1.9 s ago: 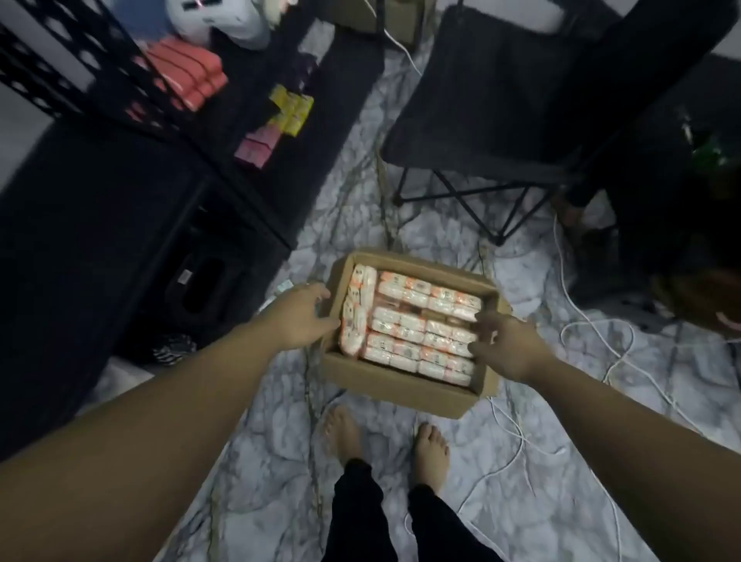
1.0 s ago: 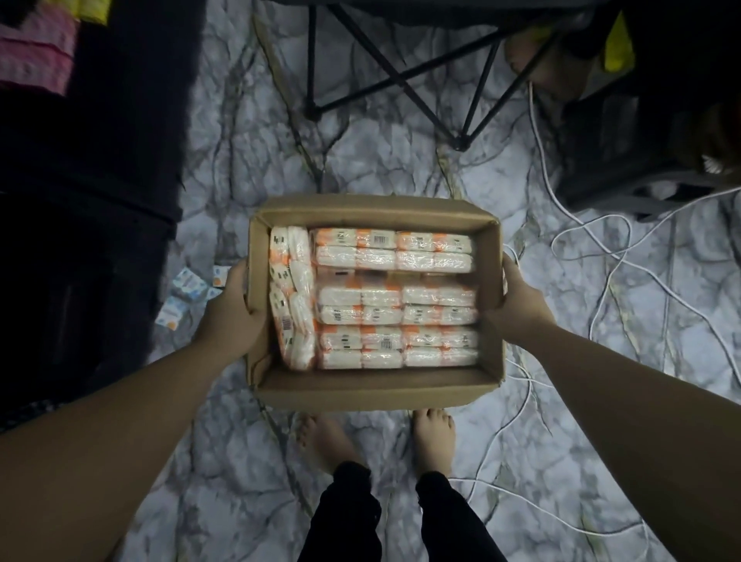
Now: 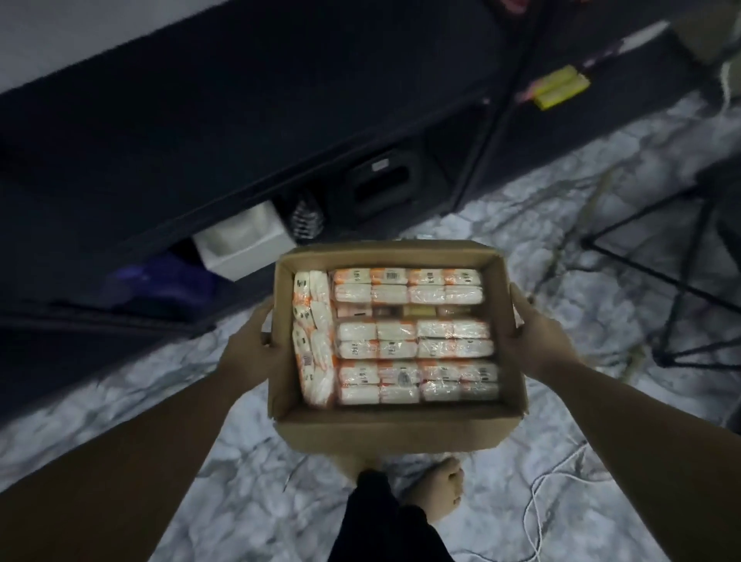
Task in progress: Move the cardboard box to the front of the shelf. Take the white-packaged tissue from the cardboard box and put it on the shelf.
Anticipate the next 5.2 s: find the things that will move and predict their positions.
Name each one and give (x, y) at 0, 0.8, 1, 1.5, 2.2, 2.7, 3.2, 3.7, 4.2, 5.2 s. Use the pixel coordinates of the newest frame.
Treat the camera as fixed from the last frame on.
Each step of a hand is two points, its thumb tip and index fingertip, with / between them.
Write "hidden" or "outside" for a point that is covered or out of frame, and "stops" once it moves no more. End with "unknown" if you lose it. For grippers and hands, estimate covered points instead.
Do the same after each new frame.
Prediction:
open cardboard box: (397, 345) (292, 361) (292, 361) (298, 363) (298, 363) (298, 363) (298, 363) (298, 363) (298, 363) hidden
white and orange tissue pack: (415, 340) (415, 340) (415, 340) (415, 340) (287, 352) (278, 322) (300, 303) (239, 257) hidden hidden
white and orange tissue pack: (418, 382) (418, 382) (418, 382) (418, 382) (418, 382) (418, 382) (336, 380) (261, 353) (46, 231) outside
left hand: (289, 334)/(283, 301) (192, 408)/(172, 378) (205, 413)/(174, 385) (272, 393)/(261, 357) (268, 380)/(252, 351) (294, 405)/(280, 381) (304, 387)/(297, 363) (160, 422)/(149, 388) unknown
right hand: (502, 320)/(510, 280) (341, 310)/(337, 279) (343, 327)/(335, 287) (297, 333)/(298, 301) (284, 374)/(282, 339) (268, 337)/(278, 304) (296, 312)/(314, 291) (228, 291)/(265, 235) unknown

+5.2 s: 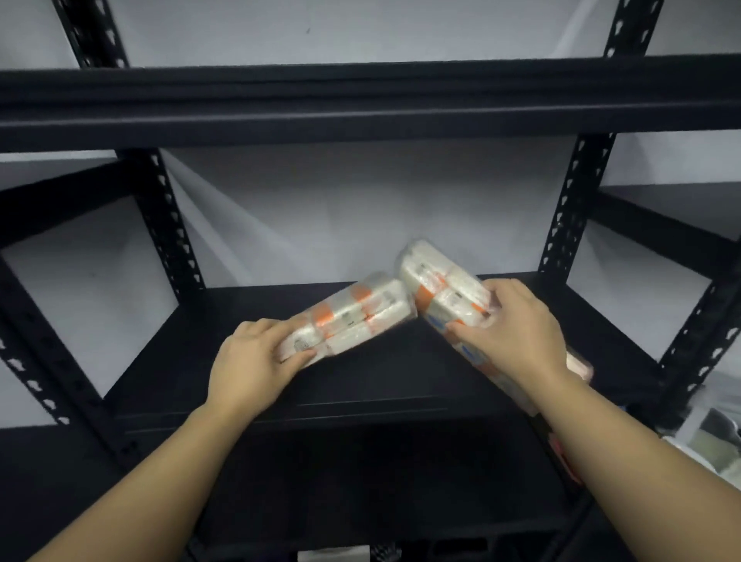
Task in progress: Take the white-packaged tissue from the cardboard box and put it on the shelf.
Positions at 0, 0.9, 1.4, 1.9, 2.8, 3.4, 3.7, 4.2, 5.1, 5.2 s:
white and orange tissue pack: (486, 324) (486, 316) (470, 333) (471, 335) (480, 342) (546, 333) (559, 324) (572, 307) (564, 299) (566, 299)
white and orange tissue pack: (330, 324) (297, 344) (279, 343) stops
left hand: (313, 351)/(304, 320) (340, 347)/(331, 309) (384, 335)/(374, 295) (422, 337)/(429, 304) (440, 368)/(440, 336) (487, 355)/(475, 329) (545, 348)/(516, 308) (562, 330)/(534, 292) (515, 337)/(498, 312) (512, 337)/(495, 313)
right hand: (451, 324)/(477, 296) (451, 335)/(465, 291) (443, 355)/(462, 319) (505, 361)/(515, 320) (464, 346)/(475, 304) (520, 327)/(520, 297) (536, 313)/(542, 288) (546, 292)/(555, 281) (538, 299)/(552, 277) (542, 299)/(556, 276)

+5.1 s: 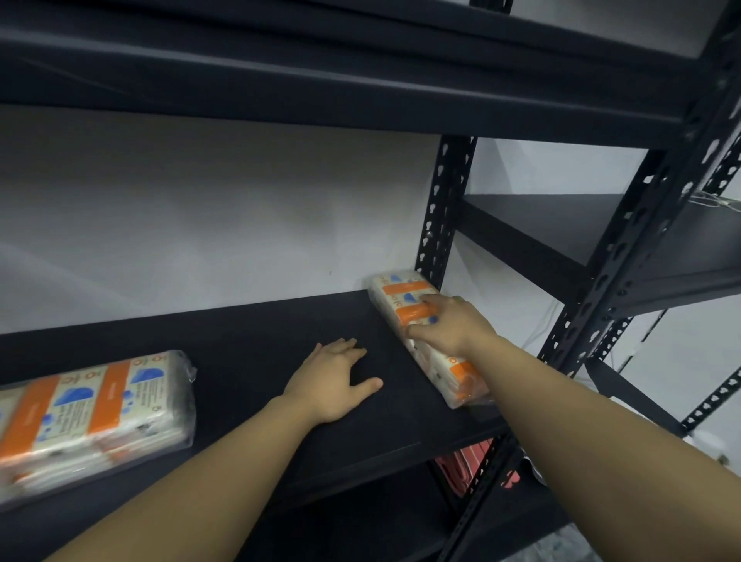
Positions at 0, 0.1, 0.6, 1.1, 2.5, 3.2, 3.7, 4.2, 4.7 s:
white and orange tissue pack: (428, 334) (431, 333) (440, 335) (430, 353) stops
white and orange tissue pack: (67, 423) (67, 423) (67, 423) (48, 423) (240, 373) (382, 291) (453, 302) (450, 309) (445, 309)
left hand: (380, 378)/(365, 343) (377, 379)/(361, 344) (343, 376)/(332, 331) (146, 421)/(134, 363) (92, 441)/(89, 372) (294, 293)/(296, 259) (386, 277)/(394, 247) (386, 274)/(380, 254) (394, 312)/(377, 278)
right hand: (405, 328)/(421, 297) (409, 328)/(425, 296) (375, 326)/(393, 297) (282, 391)/(304, 359) (282, 420)/(305, 353) (433, 331)/(463, 294) (473, 348)/(498, 332) (460, 380)/(523, 333) (454, 384)/(505, 344)

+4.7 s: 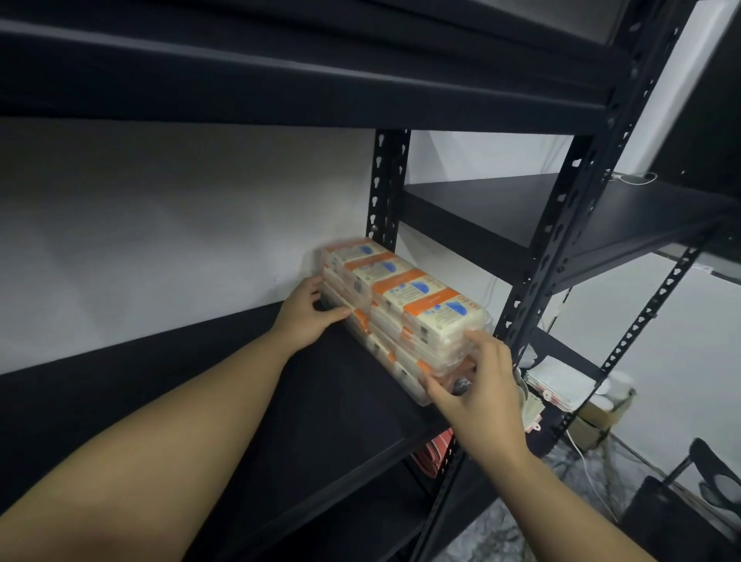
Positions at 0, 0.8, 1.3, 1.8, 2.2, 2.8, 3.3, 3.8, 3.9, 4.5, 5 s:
white and orange tissue pack: hidden hidden outside outside outside outside outside outside outside outside (242, 440)
left hand: (351, 313)/(328, 279) (317, 427)/(309, 387) outside outside outside outside outside outside unknown
right hand: (422, 379)/(464, 331) (399, 488)/(418, 432) outside outside outside outside outside outside outside outside (188, 492)/(225, 389)

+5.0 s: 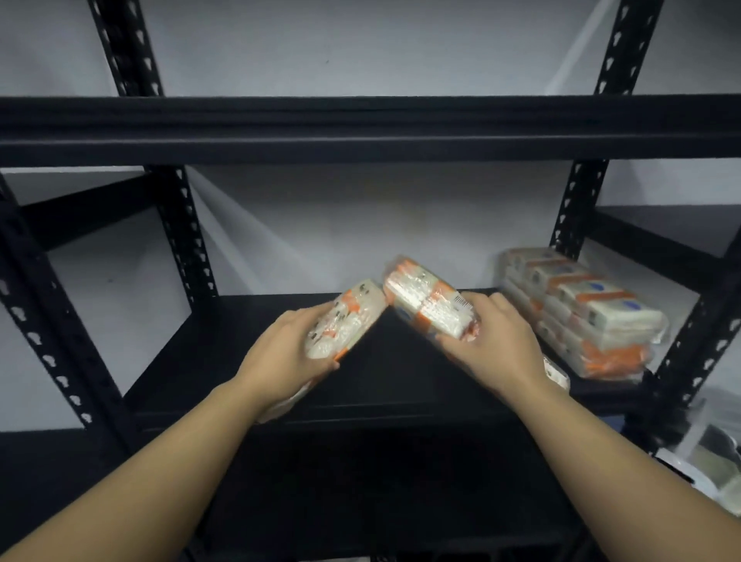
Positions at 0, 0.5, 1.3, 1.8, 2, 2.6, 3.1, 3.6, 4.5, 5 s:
white and orange tissue pack: (463, 324) (468, 326) (432, 346) (442, 348) (441, 349) (435, 348) (430, 351) (445, 318) (602, 250) (599, 255)
white and orange tissue pack: (330, 342) (344, 332) (274, 327) (270, 332) stops
left hand: (338, 360)/(331, 294) (343, 368)/(341, 305) (326, 341)/(327, 306) (407, 357)/(425, 307) (407, 356)/(421, 318) (406, 360)/(419, 320) (378, 354)/(387, 320) (388, 316)/(391, 293) (528, 243)/(536, 222) (528, 246)/(534, 226)
right hand: (438, 336)/(457, 299) (419, 331)/(446, 312) (400, 364)/(420, 321) (467, 382)/(478, 336) (471, 380)/(479, 344) (456, 376)/(464, 341) (479, 393)/(502, 351) (502, 356)/(526, 330) (620, 286)/(654, 265) (612, 296)/(646, 270)

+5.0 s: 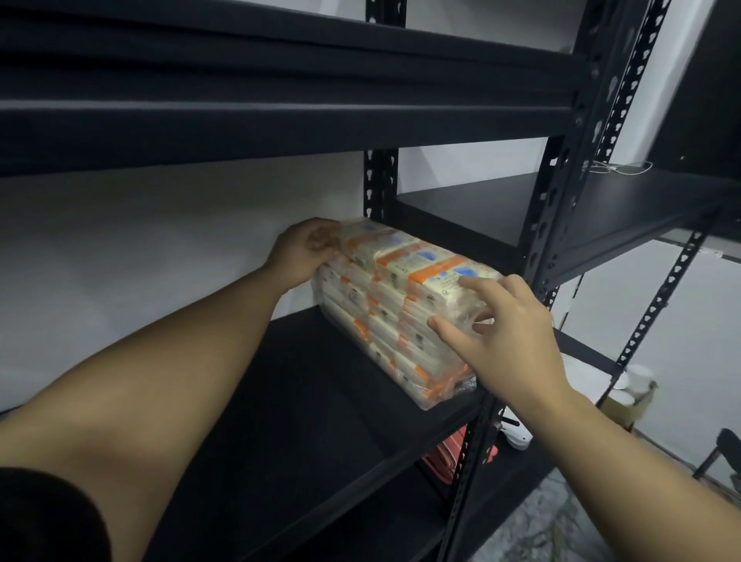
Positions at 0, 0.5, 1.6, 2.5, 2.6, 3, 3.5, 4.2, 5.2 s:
white and orange tissue pack: outside outside (115, 475) (151, 456) (163, 413) (320, 244) (422, 220) (412, 232) (446, 234)
left hand: (338, 256)/(339, 230) (307, 295)/(294, 266) (246, 451)/(225, 371) (117, 502)/(74, 422) (132, 452)/(80, 392) (269, 273)/(261, 236) (356, 224)/(356, 200) (331, 262)/(311, 229) (397, 238)/(371, 240)
right hand: (434, 321)/(460, 278) (424, 365)/(453, 328) (305, 468)/(320, 416) (257, 462)/(280, 383) (263, 429)/(288, 351) (382, 287)/(415, 214) (448, 269)/(484, 216) (446, 320)/(481, 258) (446, 329)/(458, 270)

